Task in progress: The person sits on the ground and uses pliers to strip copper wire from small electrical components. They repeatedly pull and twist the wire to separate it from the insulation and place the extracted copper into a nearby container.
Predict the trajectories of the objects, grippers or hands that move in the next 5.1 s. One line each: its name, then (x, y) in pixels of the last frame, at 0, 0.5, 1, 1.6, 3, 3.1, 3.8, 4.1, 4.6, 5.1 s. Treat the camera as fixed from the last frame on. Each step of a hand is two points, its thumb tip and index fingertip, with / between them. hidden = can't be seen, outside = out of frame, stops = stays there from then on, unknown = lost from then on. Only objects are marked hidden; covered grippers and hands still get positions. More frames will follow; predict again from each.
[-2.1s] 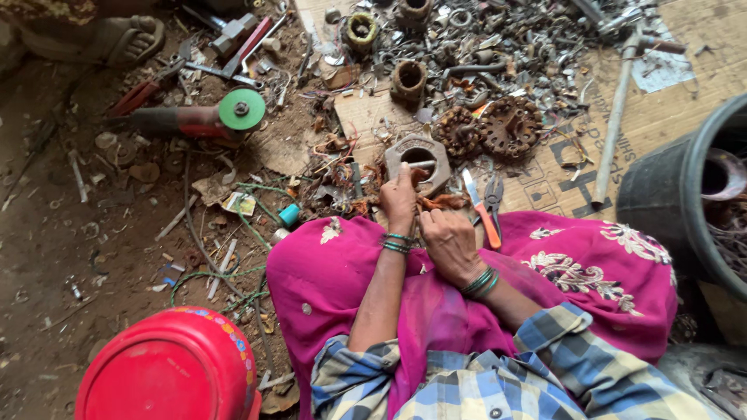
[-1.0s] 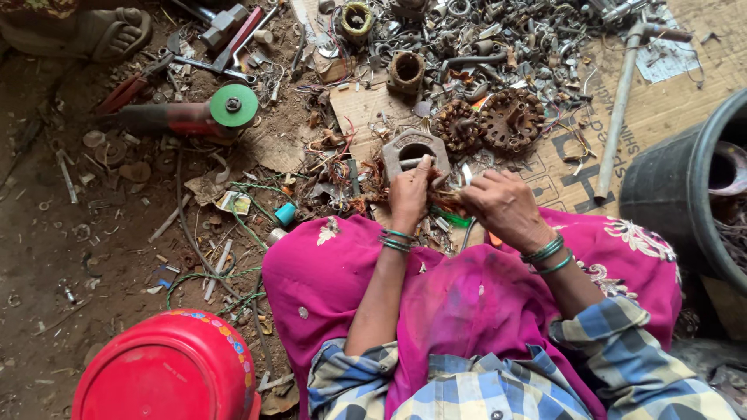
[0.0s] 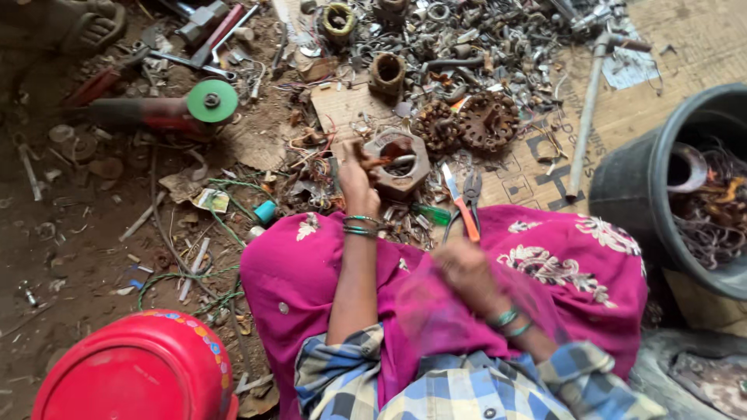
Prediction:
copper wire bundle: (381, 157) (417, 176) (433, 137) (423, 151) (445, 174) (449, 177) (419, 184) (422, 185) (433, 192) (443, 194)
left hand: (340, 142)/(359, 152) (381, 144)/(402, 155) (404, 151)/(413, 152) (413, 158)/(409, 157) (422, 176)/(427, 169) (427, 185)/(439, 172) (410, 182)/(410, 182) (410, 182)/(409, 180) (420, 182)/(424, 168) (417, 182)/(424, 169)
right hand: (437, 262)/(438, 259) (438, 196)/(445, 160) (437, 162)/(442, 150) (430, 174)/(438, 163) (441, 176)/(444, 170) (441, 182)/(447, 176) (429, 185)/(428, 181) (427, 187)/(425, 176) (435, 179)/(433, 194) (438, 177)/(435, 190)

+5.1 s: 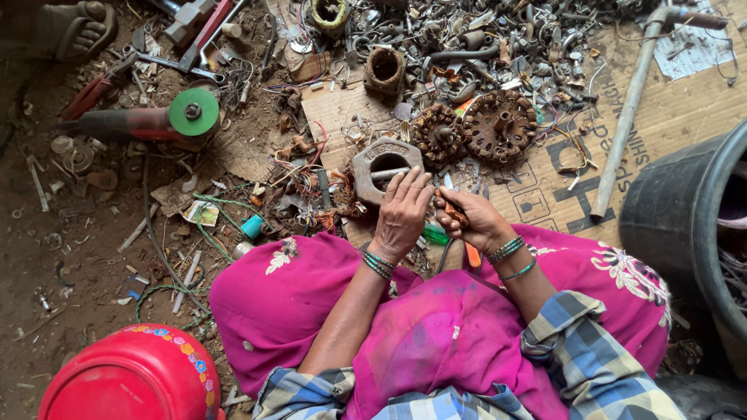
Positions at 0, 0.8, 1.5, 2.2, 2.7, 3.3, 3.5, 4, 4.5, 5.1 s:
copper wire bundle: (451, 210) (438, 199) (427, 189) (434, 202) (424, 188) (437, 192) (422, 181) (416, 178) (429, 210) (427, 210)
left hand: (419, 197)/(428, 182) (380, 172)/(382, 176) (418, 184)/(421, 168) (420, 187)/(422, 179) (407, 175)/(409, 171) (422, 183)/(423, 177) (407, 175)/(408, 171) (393, 169)/(395, 162) (427, 195)/(432, 185) (425, 190)/(428, 185)
right hand: (447, 187)/(442, 202) (401, 243)/(404, 243) (428, 201)/(433, 193) (435, 202)/(426, 216) (453, 179)/(451, 168) (461, 177)/(455, 173) (485, 167)/(481, 166) (494, 156)/(494, 150) (449, 182)/(452, 173) (440, 197)/(437, 182)

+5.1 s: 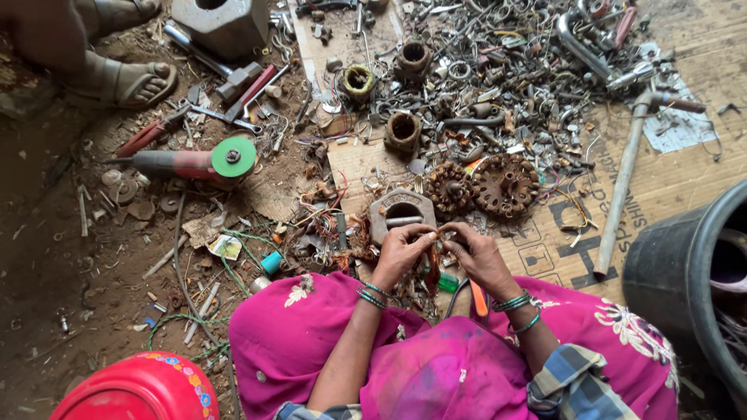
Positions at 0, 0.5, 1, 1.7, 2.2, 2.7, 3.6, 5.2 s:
copper wire bundle: (434, 254) (422, 242) (426, 243) (436, 257) (431, 245) (444, 229) (443, 215) (423, 221)
left hand: (433, 236)/(435, 232) (414, 220)/(417, 216) (417, 220)/(423, 216) (436, 231)/(440, 221) (419, 215)/(418, 208) (415, 211)/(422, 207) (427, 218)/(424, 203) (414, 213)/(416, 208)
right hand: (446, 242)/(444, 229) (553, 208)/(546, 196) (705, 191)/(709, 182) (466, 214)/(462, 209) (437, 237)/(424, 234) (456, 220)/(444, 221) (455, 225)/(455, 213) (479, 212)/(475, 217)

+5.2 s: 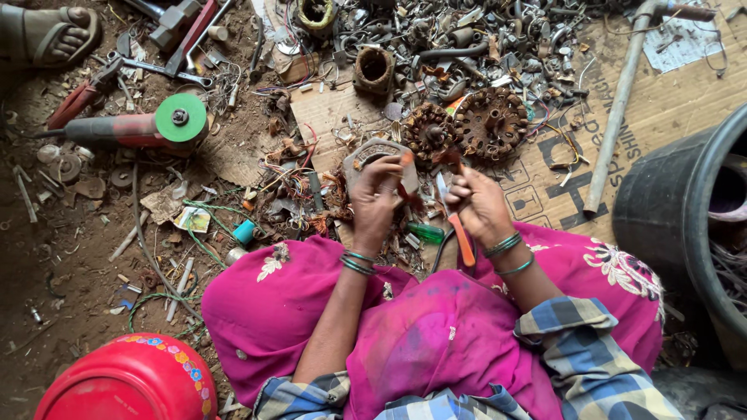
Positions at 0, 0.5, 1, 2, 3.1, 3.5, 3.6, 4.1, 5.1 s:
copper wire bundle: (405, 181) (394, 179) (398, 187) (422, 185) (419, 186) (418, 182) (420, 182) (418, 184) (408, 174)
left hand: (395, 172)/(397, 166) (377, 169)/(381, 163) (384, 174)/(387, 171) (409, 188)/(418, 186) (411, 187)/(413, 186) (407, 184)/(415, 194) (412, 186)/(418, 192) (412, 186)/(416, 187) (398, 176)/(405, 186)

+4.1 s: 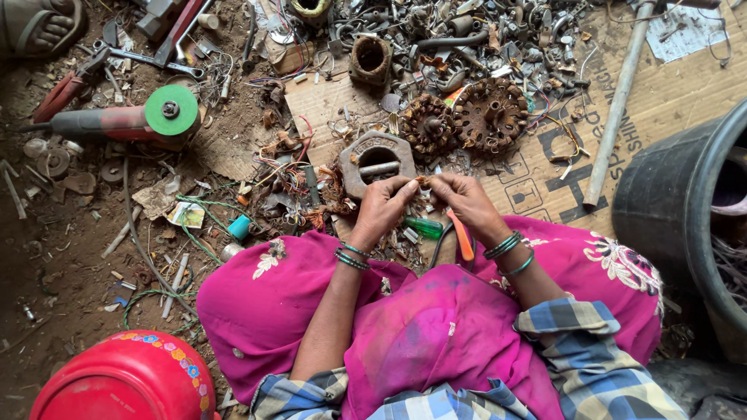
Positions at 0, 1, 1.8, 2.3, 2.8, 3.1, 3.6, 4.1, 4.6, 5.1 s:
orange-handled knife: (456, 220) (456, 220) (478, 207) (431, 206) (429, 204) (426, 198) (422, 196) (422, 192) (423, 188) (425, 194)
left hand: (415, 183)/(419, 184) (400, 173)/(408, 184) (407, 176)/(399, 170) stops
right hand: (436, 180)/(425, 184) (456, 203)/(475, 198) (479, 208)/(489, 208) (444, 208)/(443, 193) (438, 208)/(441, 180) (436, 212)/(436, 182) (435, 213)/(434, 186) (436, 210)/(430, 178) (441, 210)/(431, 180) (441, 213)/(433, 185)

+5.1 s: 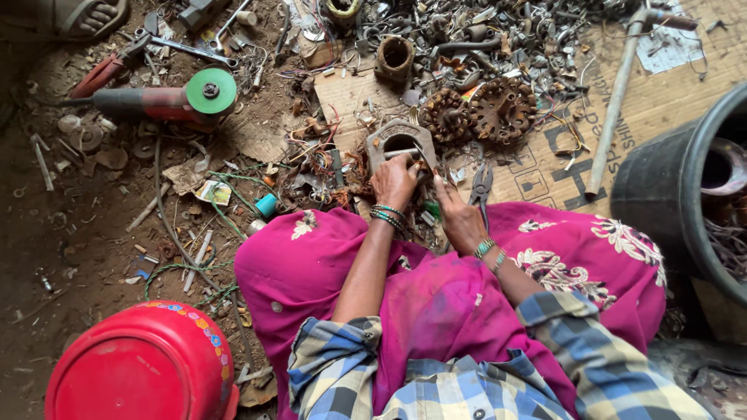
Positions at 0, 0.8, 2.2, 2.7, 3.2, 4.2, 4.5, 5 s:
copper wire bundle: (419, 167) (419, 166) (418, 167) (419, 167) (425, 174) (455, 153) (455, 154) (450, 164)
orange-handled knife: (437, 175) (434, 173) (445, 188) (444, 186) (452, 185) (454, 191) stops
left hand: (417, 164)/(412, 158) (415, 165)/(410, 158) (414, 166)/(407, 163) (415, 167)/(408, 162) (416, 168)/(409, 163) (441, 156)/(439, 157) (439, 158)/(439, 163) (438, 164)/(434, 166)
right hand: (446, 199)/(440, 172) (445, 198)/(437, 169) (439, 212)/(440, 184) (435, 207)/(437, 180) (455, 201)/(460, 176) (452, 158)/(450, 155) (449, 157)/(451, 150) (467, 166)/(460, 148)

